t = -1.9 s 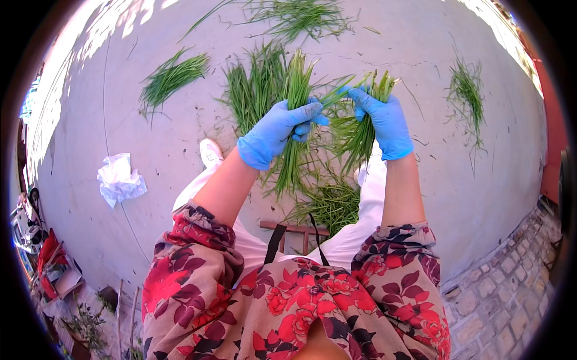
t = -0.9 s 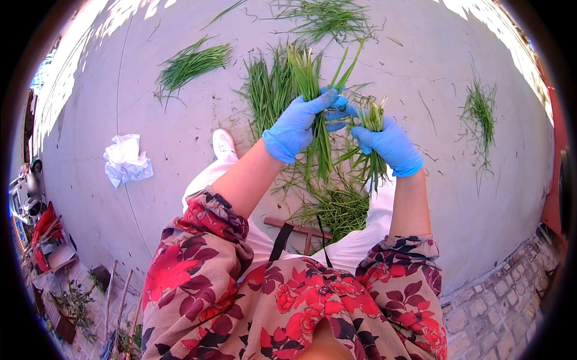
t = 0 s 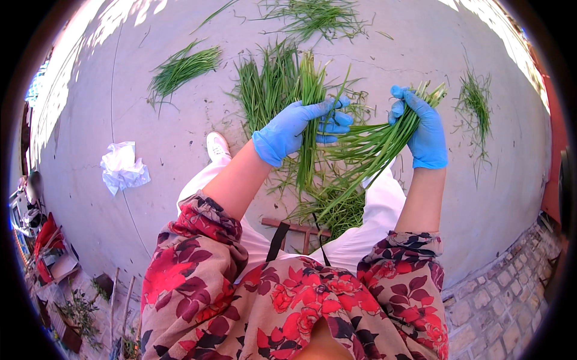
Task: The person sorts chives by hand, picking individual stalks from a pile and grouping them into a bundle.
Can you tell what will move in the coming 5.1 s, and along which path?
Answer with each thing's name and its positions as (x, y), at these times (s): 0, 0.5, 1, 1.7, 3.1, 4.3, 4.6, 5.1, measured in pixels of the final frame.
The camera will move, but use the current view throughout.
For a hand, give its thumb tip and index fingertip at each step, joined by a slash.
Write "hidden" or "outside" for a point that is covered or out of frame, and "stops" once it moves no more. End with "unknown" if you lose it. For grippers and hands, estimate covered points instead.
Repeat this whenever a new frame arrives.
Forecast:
bunch of green chives: (310, 99) (317, 109) (309, 103) (304, 100) (324, 120) (327, 127) (321, 111) (322, 108)
bundle of aligned chives: (395, 133) (363, 129) (396, 126) (412, 124) (386, 129) (372, 128) (393, 128) (384, 131)
left hand: (331, 100)/(345, 108) (332, 121)/(343, 117) (332, 108)/(341, 110) (329, 102)/(339, 104) (332, 106)/(342, 109) (336, 119)/(353, 125) (332, 112)/(338, 116) (334, 111)/(339, 115)
right hand: (408, 93)/(393, 90) (339, 112)/(343, 110) (396, 97)/(393, 98) (412, 95)/(407, 95) (381, 90)/(376, 100) (348, 112)/(349, 110) (385, 92)/(380, 93) (372, 97)/(371, 100)

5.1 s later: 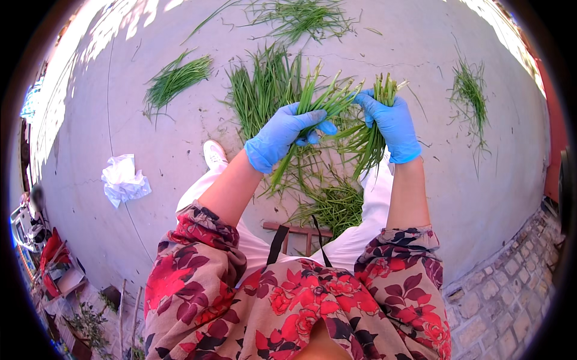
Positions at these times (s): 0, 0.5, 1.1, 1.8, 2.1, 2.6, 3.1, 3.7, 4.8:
bunch of green chives: (311, 110) (308, 107) (310, 113) (305, 116) (313, 120) (317, 106) (326, 113) (325, 122) hidden
bundle of aligned chives: (375, 128) (384, 129) (366, 133) (397, 124) (367, 131) (391, 120) (400, 117) (364, 131) (386, 119)
left hand: (323, 112)/(328, 115) (320, 109)/(325, 114) (325, 110)/(336, 118) (323, 109)/(333, 115) (330, 118)/(340, 124) (325, 113)/(334, 121) (327, 124)/(330, 125) (322, 116)/(327, 143) (315, 142)/(326, 149)
right hand: (360, 95)/(360, 98) (370, 90)/(368, 93) (356, 94)/(350, 92) (381, 90)/(393, 96) (347, 100)/(348, 100) (373, 85)/(381, 89) (386, 87)/(392, 91) (366, 93)/(356, 90) (401, 84)/(388, 85)

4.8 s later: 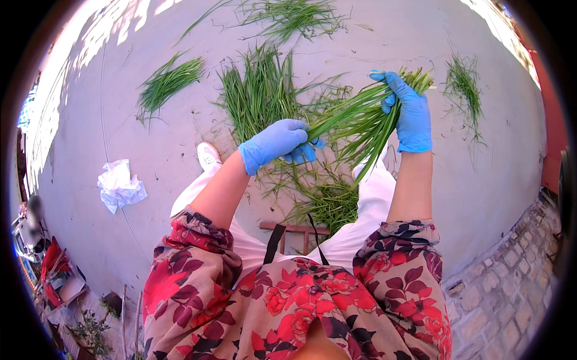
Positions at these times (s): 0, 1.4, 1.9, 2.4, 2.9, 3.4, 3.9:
bundle of aligned chives: (377, 112) (364, 116) (366, 123) (402, 111) (394, 112) (373, 111) (366, 110)
left hand: (306, 139)/(317, 146) (328, 110)/(323, 105) (324, 99)/(328, 95) (311, 126)/(310, 123) (317, 147)/(317, 137) (333, 111)/(335, 113) (323, 100)/(327, 103)
right hand: (390, 76)/(377, 78) (357, 87)/(350, 89) (363, 91)/(354, 92) (431, 80)/(419, 73) (429, 78)/(415, 70) (398, 75)/(380, 69) (382, 76)/(369, 75)

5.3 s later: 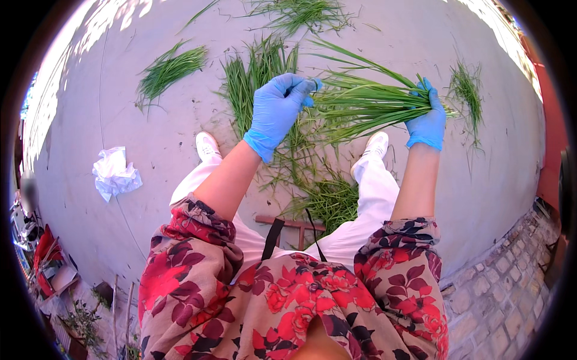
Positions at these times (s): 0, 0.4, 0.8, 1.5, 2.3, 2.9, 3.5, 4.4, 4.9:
bundle of aligned chives: (383, 102) (409, 81) (393, 82) (365, 90) (387, 85) (248, 120) (196, 120) (173, 95) (173, 95)
left hand: (310, 83)/(315, 85) (299, 128)/(303, 123) (301, 95)/(303, 90) (319, 110)/(309, 92) (279, 80)/(284, 80) (254, 107)/(232, 73) (198, 120)/(181, 95) (232, 125)/(222, 102) (174, 101)/(175, 89)
right hand: (432, 90)/(423, 81) (451, 110)/(449, 98) (448, 100)/(444, 89) (426, 85)/(417, 75) (453, 98)/(444, 87) (285, 79)/(275, 79) (197, 95)/(193, 96) (257, 150)/(254, 155) (291, 128)/(288, 128)

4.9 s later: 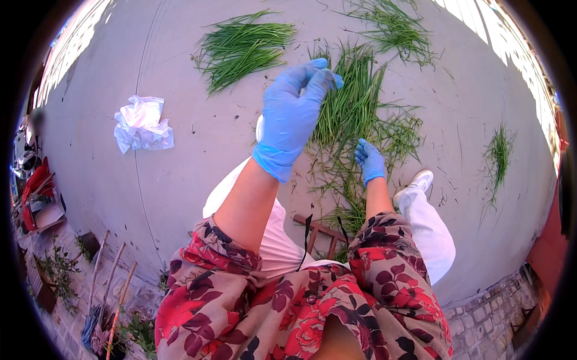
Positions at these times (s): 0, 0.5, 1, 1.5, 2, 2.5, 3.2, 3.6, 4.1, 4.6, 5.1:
large bunch of green chives: (344, 99) (344, 99) (337, 93) (368, 98) (451, 129) (430, 173) (447, 158) (457, 167) (442, 149) (446, 153) (437, 144)
few chive stalks: hidden hidden hidden hidden hidden hidden hidden (463, 131) (475, 144) (459, 142) (464, 145)
left hand: (330, 84)/(327, 69) (287, 73)/(285, 62) (283, 91)/(289, 83) (277, 77)/(283, 64) (405, 131)/(413, 87) (399, 144)/(418, 131) (413, 151)/(417, 152) (425, 154)/(429, 155) (414, 144)/(413, 145) (419, 147)/(418, 145) (419, 139)/(419, 137)
right hand: (366, 145)/(361, 143) (336, 136)/(344, 137) (312, 135)/(333, 130) (370, 130)/(365, 130) (451, 164)/(431, 153) (426, 182)/(418, 177) (444, 144)/(431, 126) (453, 137)/(446, 125) (482, 147)/(475, 137) (465, 143)/(455, 136) (461, 149)/(455, 147)

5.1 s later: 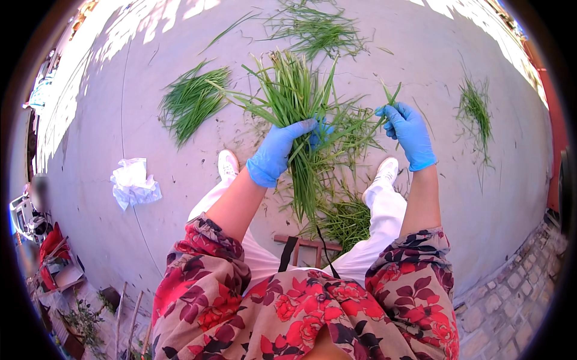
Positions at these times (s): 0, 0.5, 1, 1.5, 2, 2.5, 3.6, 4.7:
large bunch of green chives: (296, 117) (308, 123) (276, 109) (318, 117) (275, 109) (295, 112) (317, 113) (340, 133)
few chive stalks: (388, 106) (389, 104) (432, 105) (363, 109) (424, 103) (408, 107) (345, 120) (370, 104)
left hand: (313, 122)/(321, 120) (323, 137)/(328, 130) (294, 119)/(299, 117) (341, 132)/(341, 129) (291, 110)/(296, 111) (315, 117)/(316, 112) (339, 130)/(339, 126) (339, 147)/(332, 144)
right hand: (384, 111)/(381, 113) (413, 91)/(402, 85) (466, 107)/(457, 98) (383, 96)/(374, 92) (458, 104)/(448, 95) (444, 100)/(436, 93) (348, 120)/(345, 119) (363, 100)/(357, 92)

